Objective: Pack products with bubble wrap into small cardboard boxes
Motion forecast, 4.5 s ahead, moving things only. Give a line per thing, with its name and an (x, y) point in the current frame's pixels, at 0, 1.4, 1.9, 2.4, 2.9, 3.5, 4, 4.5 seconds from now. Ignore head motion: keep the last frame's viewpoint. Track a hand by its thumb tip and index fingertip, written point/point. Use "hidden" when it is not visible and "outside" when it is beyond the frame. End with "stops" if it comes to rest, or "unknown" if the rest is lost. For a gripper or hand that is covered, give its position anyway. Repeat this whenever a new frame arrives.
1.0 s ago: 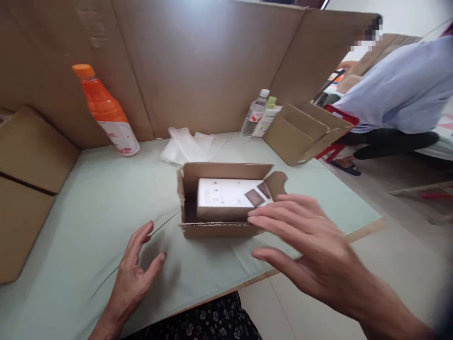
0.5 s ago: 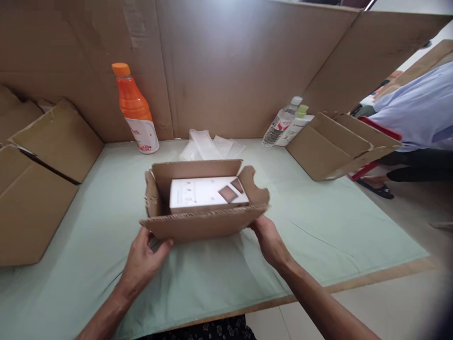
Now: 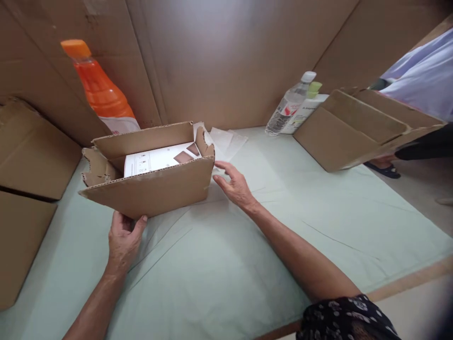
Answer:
piece of bubble wrap: hidden (216, 231) (213, 268) (203, 264) (185, 295) (122, 155) (120, 156) hidden
left hand: (146, 215)/(133, 207) (199, 244)/(201, 225) (198, 271)/(201, 253) (198, 283)/(195, 251) (183, 295)/(189, 270) (104, 192)/(103, 179) (105, 194)/(101, 179) (104, 194)/(97, 179)
right hand: (214, 175)/(209, 164) (225, 261)/(218, 250) (227, 285)/(220, 265) (213, 269)/(208, 258) (203, 293)/(184, 273) (119, 148)/(123, 143) (114, 153)/(108, 148) (109, 169)/(114, 163)

